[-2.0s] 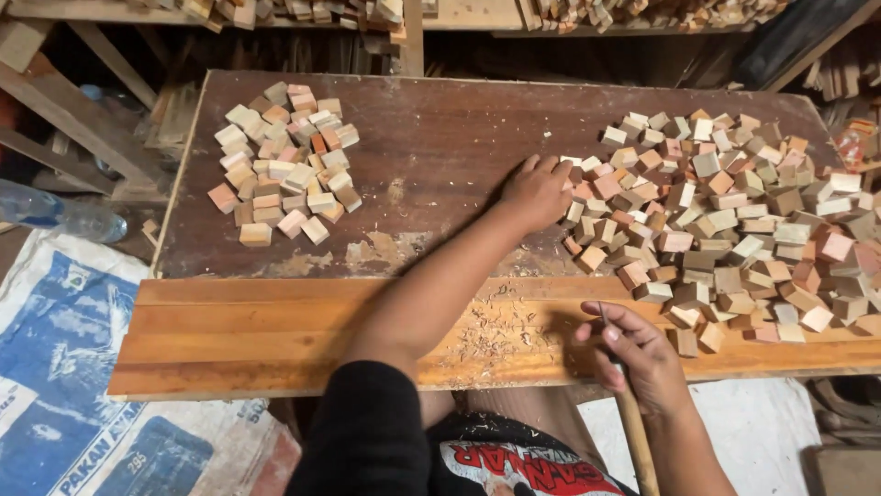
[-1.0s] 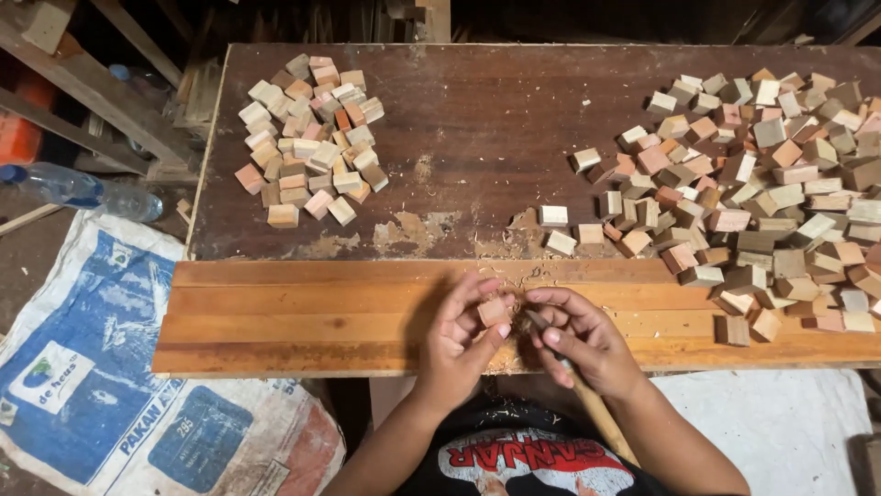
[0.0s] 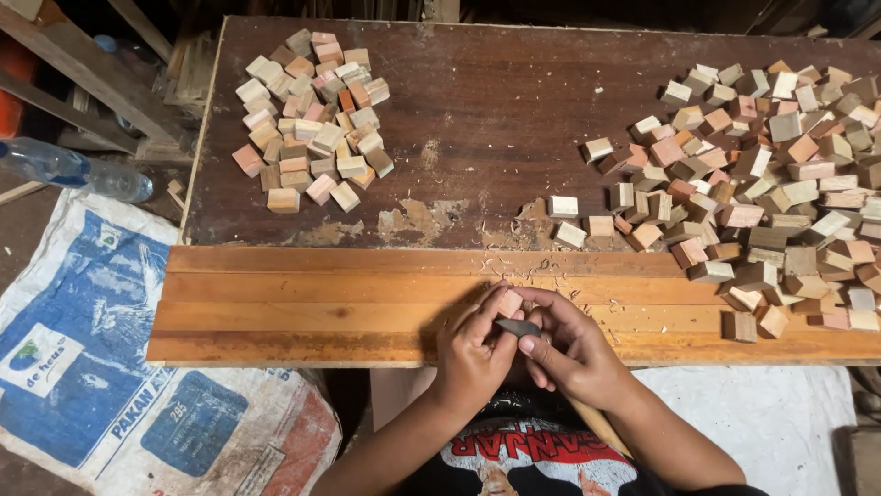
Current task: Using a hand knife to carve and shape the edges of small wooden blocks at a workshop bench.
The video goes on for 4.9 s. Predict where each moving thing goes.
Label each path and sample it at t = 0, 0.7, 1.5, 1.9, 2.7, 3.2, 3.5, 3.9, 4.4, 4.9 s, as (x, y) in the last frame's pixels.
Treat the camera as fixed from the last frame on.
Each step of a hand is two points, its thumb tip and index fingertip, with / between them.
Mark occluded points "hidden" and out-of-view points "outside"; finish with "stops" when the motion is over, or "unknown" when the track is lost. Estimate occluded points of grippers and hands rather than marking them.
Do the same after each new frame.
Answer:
carving knife with long wooden handle: (578, 402) (594, 384) (581, 399) (580, 397) (579, 401) (581, 400) (584, 400) (591, 391) (578, 400) (581, 404)
small pinkish wooden block: (508, 303) (509, 304) (512, 321) (514, 315) (510, 316) (515, 322) (519, 326) (515, 319) stops
left hand: (515, 319)/(505, 286) (518, 319)/(506, 286) (517, 337)/(509, 306) (513, 331)/(506, 299) (522, 339)/(504, 297) (520, 346)/(508, 306) (524, 348)/(512, 308) (508, 331)/(514, 296) (510, 327)/(503, 300) (515, 334)/(509, 303)
right hand: (523, 342)/(513, 294) (551, 318)/(533, 288) (539, 345)/(520, 316) (540, 344)/(519, 308) (538, 346)/(520, 295) (540, 344)/(521, 311) (543, 343)/(524, 313) (560, 327)/(540, 299) (534, 345)/(513, 309) (538, 349)/(519, 310)

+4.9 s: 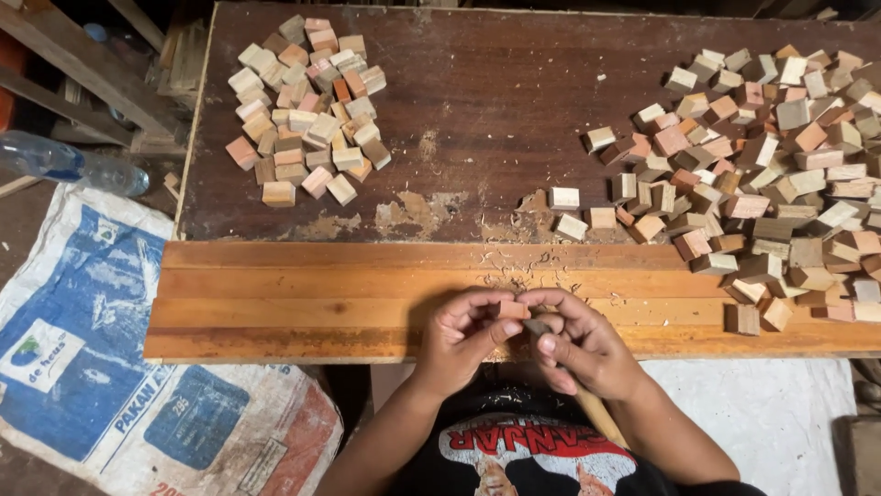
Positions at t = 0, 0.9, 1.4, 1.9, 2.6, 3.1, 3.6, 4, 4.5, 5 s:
small pinkish wooden block: (512, 310) (503, 311) (510, 294) (509, 297) (518, 304) (516, 305) (513, 309) (511, 312) (521, 326) (509, 310)
left hand: (516, 327)/(510, 296) (517, 322)/(494, 275) (510, 316)/(505, 282) (513, 314)/(506, 287) (515, 323)/(506, 287) (508, 319)/(502, 291) (519, 328)/(506, 295) (514, 330)/(506, 298) (525, 344)/(516, 309) (512, 322)/(506, 293)
right hand: (540, 342)/(520, 302) (560, 324)/(543, 289) (533, 331)/(521, 289) (549, 323)/(529, 291) (549, 338)/(532, 293) (552, 322)/(537, 299) (534, 344)/(514, 294) (530, 345)/(512, 298) (546, 322)/(527, 298) (545, 334)/(525, 293)

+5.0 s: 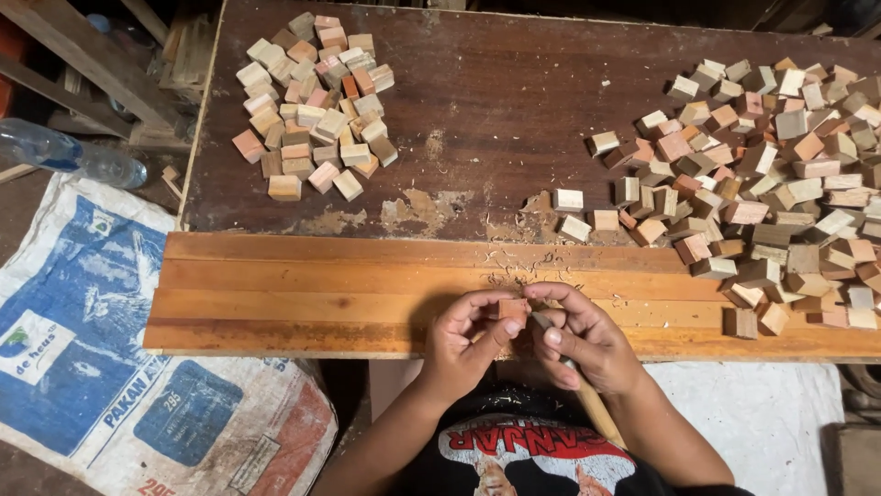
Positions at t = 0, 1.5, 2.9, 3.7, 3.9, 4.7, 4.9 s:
carving knife with long wooden handle: (585, 393) (581, 387) (592, 384) (622, 355) (628, 354) (585, 388) (593, 384)
small pinkish wooden block: (512, 310) (513, 316) (527, 321) (351, 132) stops
small cream wooden block: (569, 200) (569, 200) (569, 200) (569, 200) (576, 200) (531, 285) (532, 298)
left hand: (516, 322)/(510, 293) (516, 325)/(516, 299) (520, 341)/(521, 303) (480, 170)/(479, 146) (573, 209)/(572, 178) (516, 303)/(508, 295) (522, 308)/(513, 305)
right hand: (547, 335)/(528, 294) (544, 329)/(525, 307) (551, 322)/(534, 301) (605, 290)/(595, 260) (615, 285)/(603, 258) (540, 319)/(527, 276) (550, 309)/(533, 288)

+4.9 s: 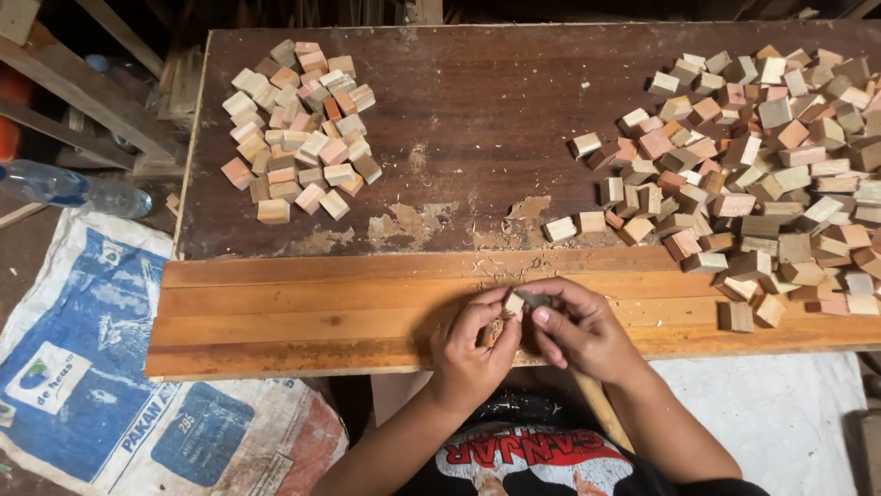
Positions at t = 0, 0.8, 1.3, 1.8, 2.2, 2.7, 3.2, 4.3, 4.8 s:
left hand: (511, 314)/(501, 311) (511, 315)/(509, 297) (514, 316)/(506, 292) (527, 323)/(516, 291) (525, 324)/(519, 297) (525, 329)/(520, 299) (511, 320)/(519, 287) (521, 318)/(524, 297) (518, 327)/(522, 305)
right hand: (541, 313)/(523, 292) (548, 331)/(530, 291) (547, 328)/(533, 296) (545, 335)/(524, 283) (540, 336)/(524, 289) (551, 324)/(532, 299) (557, 318)/(542, 288) (545, 337)/(529, 301) (553, 335)/(538, 298)

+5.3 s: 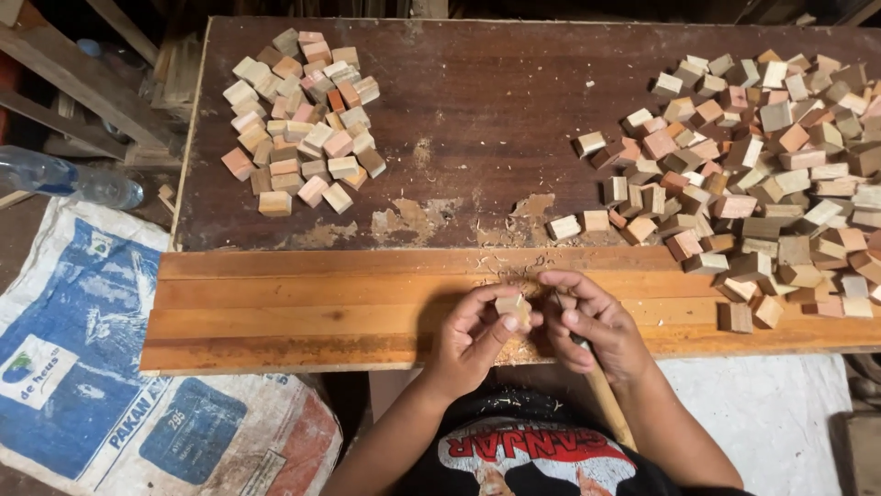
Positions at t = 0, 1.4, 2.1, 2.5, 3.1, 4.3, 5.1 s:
carving knife with long wooden handle: (597, 383) (584, 392) stops
left hand: (517, 322)/(520, 287) (526, 323)/(510, 290) (522, 321)/(505, 290) (506, 314)/(504, 283) (520, 333)/(506, 298) (516, 320)/(508, 287) (516, 322)/(506, 299)
right hand: (567, 315)/(548, 282) (542, 332)/(526, 299) (541, 322)/(521, 296) (543, 332)/(526, 283) (536, 343)/(515, 301) (535, 334)/(519, 296) (537, 335)/(518, 301)

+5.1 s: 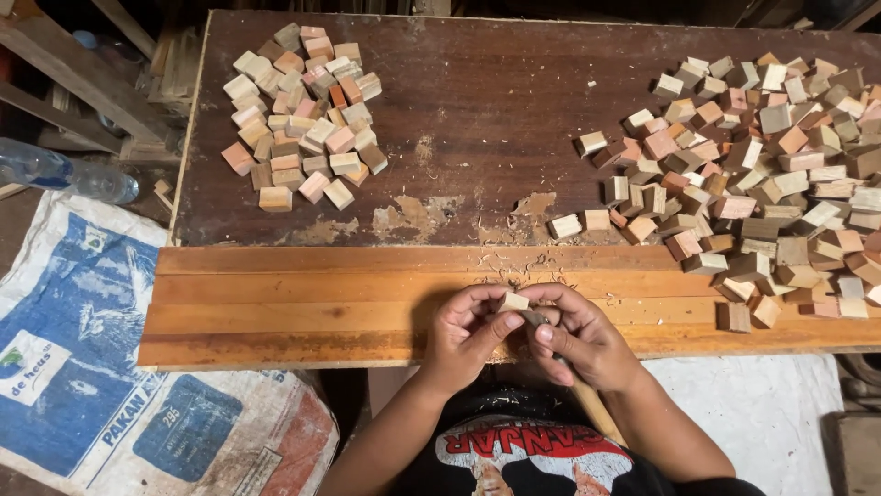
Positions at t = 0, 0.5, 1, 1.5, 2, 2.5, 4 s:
carving knife with long wooden handle: (582, 390) (585, 387) (579, 402) (582, 396) (595, 375) (523, 268) (608, 381)
small cream wooden block: (513, 303) (507, 297) (511, 318) (517, 327) (519, 348) (360, 177) (348, 189)
small pale tan wooden block: (591, 143) (591, 143) (591, 143) (591, 143) (591, 143) (591, 143) (524, 278)
left hand: (518, 319)/(509, 296) (507, 312)/(504, 285) (527, 342)/(509, 307) (525, 350)/(509, 313) (530, 371)/(521, 332) (374, 189)/(363, 167) (533, 299)/(526, 273)
right hand: (539, 332)/(520, 297) (547, 320)/(529, 293) (536, 350)/(512, 302) (545, 338)/(526, 312) (553, 303)/(537, 278) (434, 181)/(428, 151) (580, 314)/(561, 274)

